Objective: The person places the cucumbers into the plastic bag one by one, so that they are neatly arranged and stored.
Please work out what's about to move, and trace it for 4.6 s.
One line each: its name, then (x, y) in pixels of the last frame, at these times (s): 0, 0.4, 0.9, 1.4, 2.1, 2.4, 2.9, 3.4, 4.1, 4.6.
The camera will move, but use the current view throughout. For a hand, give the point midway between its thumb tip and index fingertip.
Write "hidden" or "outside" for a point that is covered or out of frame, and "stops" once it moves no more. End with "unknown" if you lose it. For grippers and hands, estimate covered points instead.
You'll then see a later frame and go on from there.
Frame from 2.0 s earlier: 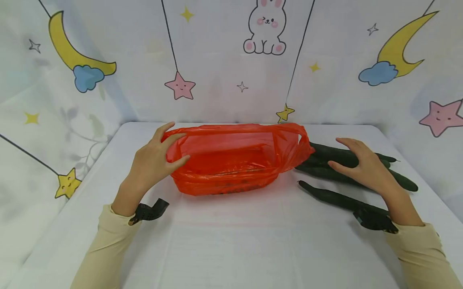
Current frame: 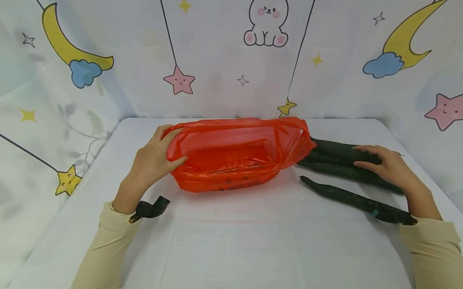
thick dark green cucumber: (350, 152) (350, 152) (350, 152) (352, 150) (355, 146) (356, 145) (359, 141) (357, 138) (353, 132) (340, 128)
right hand: (358, 157) (358, 158) (358, 158) (358, 154) (364, 151) (367, 148) (369, 143) (368, 140) (364, 134) (350, 133)

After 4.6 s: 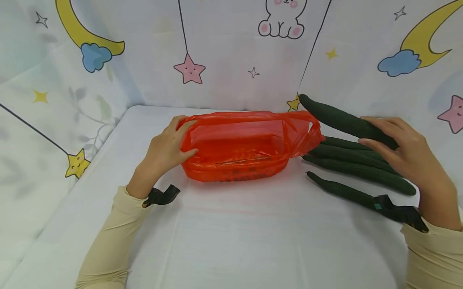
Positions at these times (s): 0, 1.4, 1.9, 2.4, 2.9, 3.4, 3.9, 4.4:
thick dark green cucumber: (354, 125) (315, 115) (300, 110) (283, 108) (266, 104) (248, 108) (234, 114) (224, 127)
right hand: (364, 131) (331, 127) (319, 125) (304, 123) (293, 121) (276, 121) (263, 124) (250, 132)

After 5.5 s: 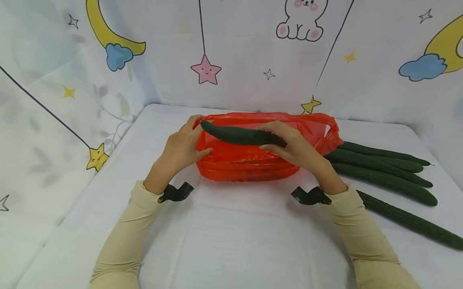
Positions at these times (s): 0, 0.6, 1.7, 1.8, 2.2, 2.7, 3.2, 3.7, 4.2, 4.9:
thick dark green cucumber: (247, 136) (248, 140) (248, 147) (247, 148) (247, 152) (248, 155) (250, 158) (250, 163) (252, 163) (254, 164)
right hand: (261, 141) (261, 143) (258, 148) (257, 150) (255, 154) (252, 159) (250, 162) (250, 164) (253, 165) (256, 164)

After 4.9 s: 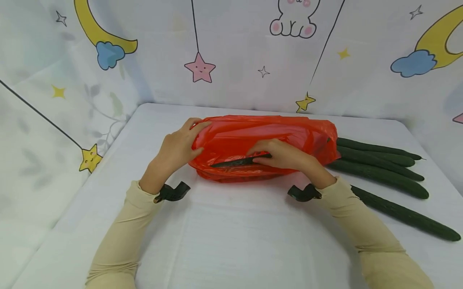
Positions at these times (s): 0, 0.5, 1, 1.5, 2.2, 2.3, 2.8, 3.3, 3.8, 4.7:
right hand: (251, 162) (256, 164) (264, 168) (270, 170) (288, 178) (291, 179) (301, 188) (320, 191) (337, 186) (361, 193)

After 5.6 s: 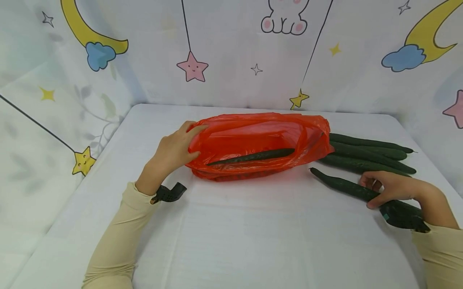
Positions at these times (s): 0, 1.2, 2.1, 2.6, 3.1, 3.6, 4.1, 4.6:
long tapered dark green cucumber: (371, 195) (360, 188) (343, 190) (330, 193) (315, 192) (298, 189) (283, 191) (266, 191)
right hand: (366, 198) (357, 191) (342, 194) (331, 196) (316, 195) (305, 191) (288, 191) (276, 189)

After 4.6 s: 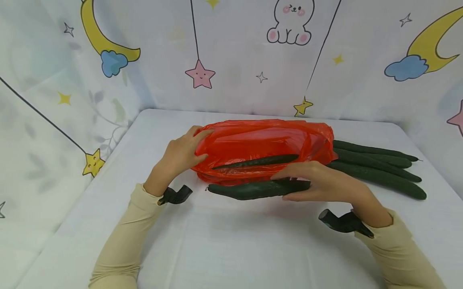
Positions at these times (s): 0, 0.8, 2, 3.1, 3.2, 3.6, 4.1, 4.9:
long tapered dark green cucumber: (271, 189) (250, 172) (252, 146) (256, 150) (256, 151) (254, 153) (251, 149) (249, 151)
right hand: (280, 192) (266, 178) (264, 150) (261, 151) (259, 152) (260, 154) (257, 151) (252, 151)

